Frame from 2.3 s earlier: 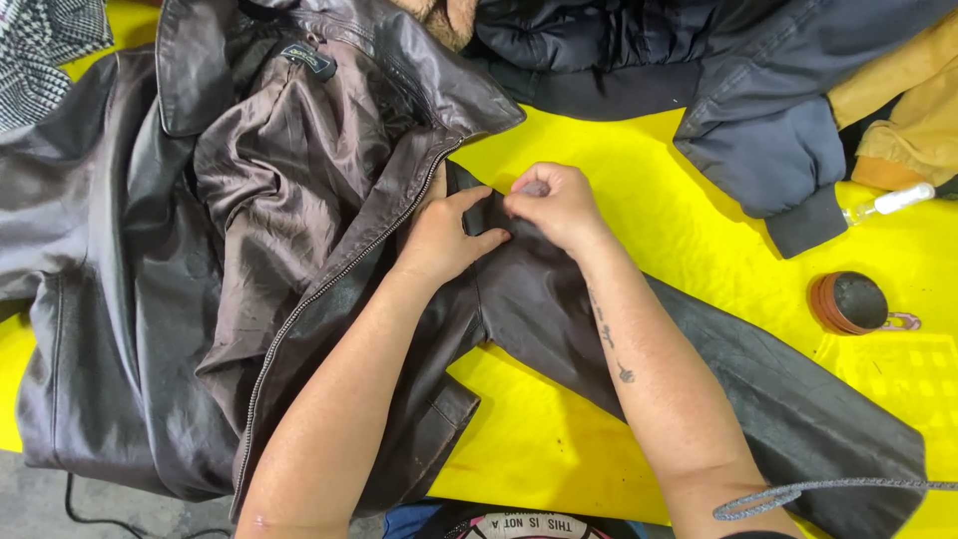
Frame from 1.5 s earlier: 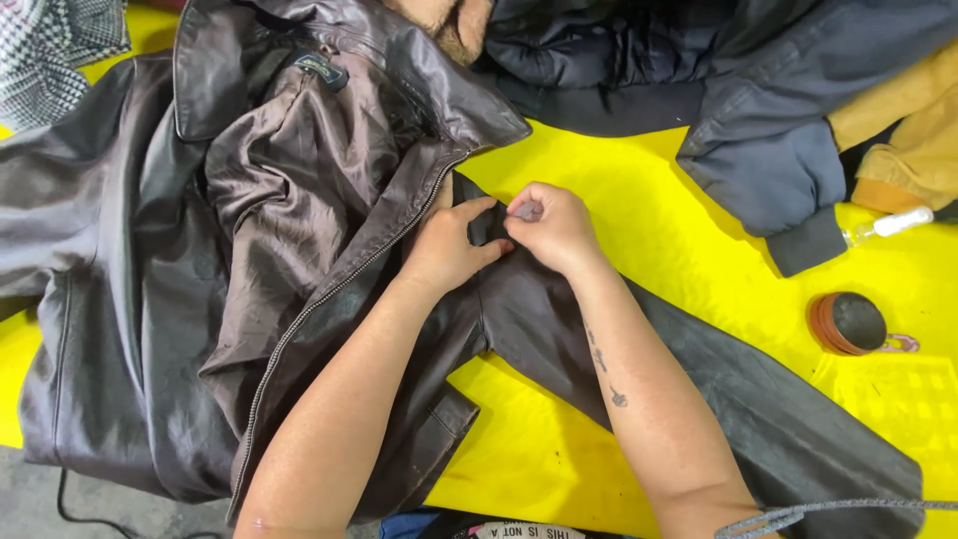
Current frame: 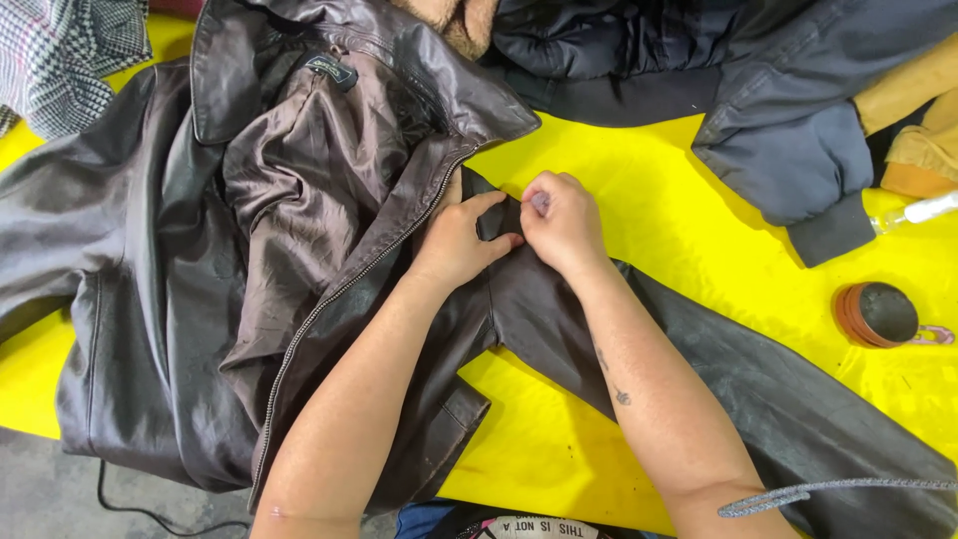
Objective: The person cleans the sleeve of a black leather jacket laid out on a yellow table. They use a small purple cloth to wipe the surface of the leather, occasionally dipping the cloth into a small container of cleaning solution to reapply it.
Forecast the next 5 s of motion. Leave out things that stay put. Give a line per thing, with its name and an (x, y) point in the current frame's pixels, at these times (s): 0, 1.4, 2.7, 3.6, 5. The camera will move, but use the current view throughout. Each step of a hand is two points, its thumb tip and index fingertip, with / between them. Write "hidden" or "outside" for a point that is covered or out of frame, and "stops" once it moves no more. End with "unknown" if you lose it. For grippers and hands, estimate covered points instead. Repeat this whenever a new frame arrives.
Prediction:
small purple cloth: (539, 201) (538, 214) (539, 217) (536, 218) (536, 227)
right hand: (523, 210)/(525, 203) (523, 222)/(521, 207) (518, 230)/(520, 224) (528, 218)/(521, 208) (529, 215)/(525, 211)

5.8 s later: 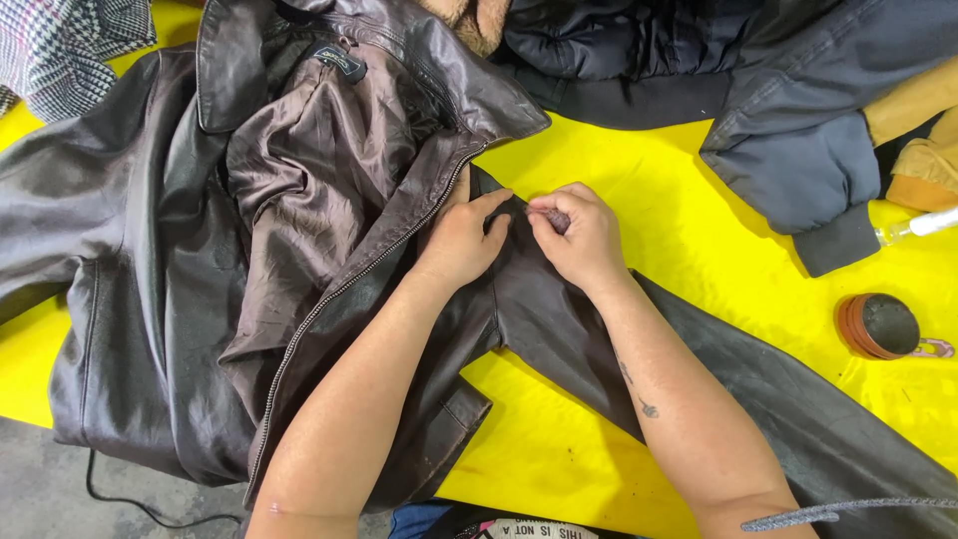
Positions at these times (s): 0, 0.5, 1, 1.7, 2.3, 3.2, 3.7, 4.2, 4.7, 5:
small purple cloth: (552, 219) (544, 217) (555, 222) (557, 213) (665, 257) (671, 220) (657, 232) (576, 261) (580, 255) (584, 264)
black leather jacket: (352, 279) (352, 279) (352, 279) (352, 279) (318, 265) (300, 282) (305, 273) stops
left hand: (504, 217)/(510, 189) (504, 219)/(508, 187) (504, 216)/(509, 185) (512, 221)/(508, 187) (424, 191)/(411, 163) (538, 269)/(553, 250) (564, 298)/(551, 236) (560, 299)/(547, 230) stops
right hand: (530, 222)/(528, 205) (527, 221)/(526, 208) (531, 230)/(528, 225) (543, 215)/(542, 205) (641, 252)/(648, 236) (647, 211)/(657, 203) (624, 216)/(632, 207) (555, 261)/(556, 255) (555, 250)/(557, 245) (559, 266)/(566, 261)

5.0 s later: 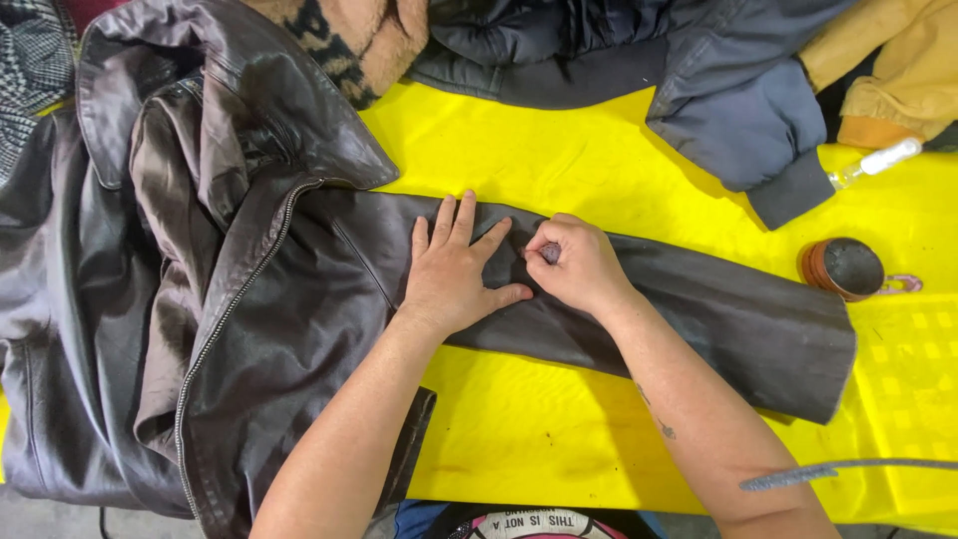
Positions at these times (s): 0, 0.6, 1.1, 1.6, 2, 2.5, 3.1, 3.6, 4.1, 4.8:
small purple cloth: (548, 252) (539, 251) (547, 246) (547, 240) (553, 249) (549, 256) (545, 253) (545, 252) (582, 222) (585, 225)
left hand: (527, 291)/(506, 221) (525, 289)/(506, 222) (529, 288)/(509, 222) (529, 286)/(507, 221) (525, 272)/(506, 220) (524, 276)/(510, 223) (525, 277)/(509, 222) (522, 284)/(508, 223) (519, 297)/(504, 232) (511, 333)/(509, 262)
right hand: (524, 257)/(530, 252) (516, 248)/(522, 247) (522, 245)/(524, 239) (523, 241)/(521, 232) (526, 251)/(524, 250) (524, 260)/(527, 260) (524, 257)/(527, 259) (521, 251)/(527, 248) (582, 204)/(579, 201) (562, 217)/(567, 207)

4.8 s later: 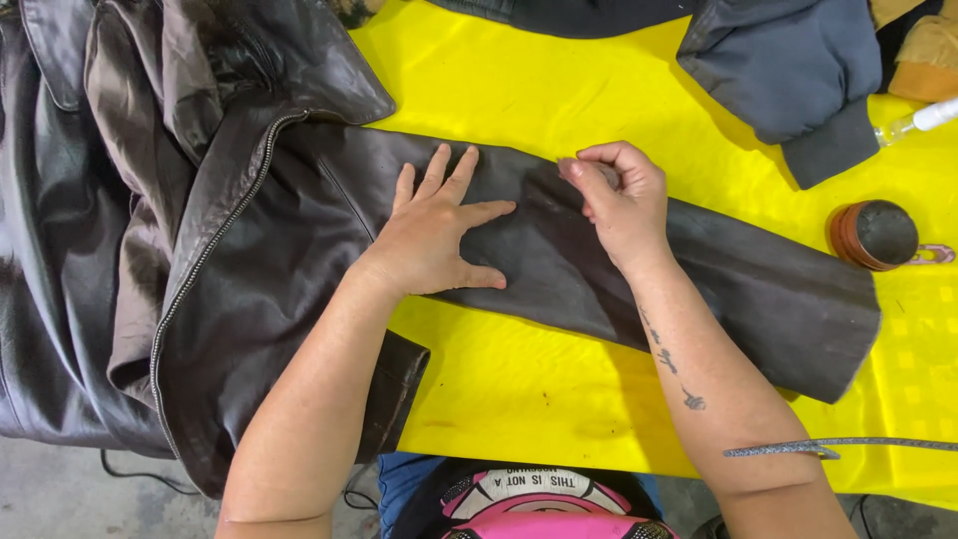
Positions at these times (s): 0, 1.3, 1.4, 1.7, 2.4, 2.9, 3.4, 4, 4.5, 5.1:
small purple cloth: (593, 174) (552, 181) (559, 176) (546, 193) (543, 195) (546, 194) (557, 183) (577, 176) (927, 227) (880, 229)
left hand: (506, 288)/(508, 211) (523, 283)/(518, 227) (525, 280)/(521, 223) (524, 280)/(518, 223) (526, 278)/(521, 222) (522, 275)/(517, 221) (522, 274)/(517, 219) (522, 274)/(518, 218) (526, 275)/(533, 218) (526, 276)/(531, 218)
right hand: (569, 163)/(575, 152) (528, 185)/(524, 179) (530, 184)/(524, 177) (524, 199)/(520, 190) (525, 199)/(521, 190) (520, 197)/(517, 190) (529, 187)/(525, 183) (547, 176)/(553, 161) (898, 213)/(920, 218) (862, 230)/(853, 230)

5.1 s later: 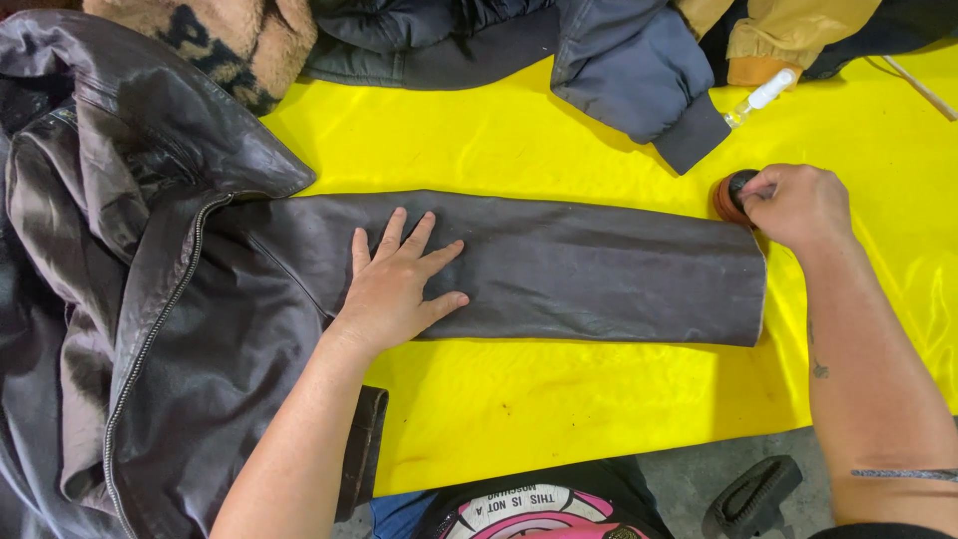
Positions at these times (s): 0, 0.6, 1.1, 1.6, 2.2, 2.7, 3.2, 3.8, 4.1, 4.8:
small purple cloth: (760, 192) (770, 183) (765, 180) (756, 181) (754, 176) (828, 149) (560, 220) (496, 234) (496, 227) (517, 188)
right hand: (746, 195)/(742, 197) (751, 192)/(758, 177) (749, 188)/(757, 181) (752, 185)/(752, 162) (743, 187)/(750, 166) (809, 151)/(819, 145) (565, 192)/(541, 195) (487, 198)/(473, 219) (495, 193)/(478, 204) (530, 165)/(510, 182)

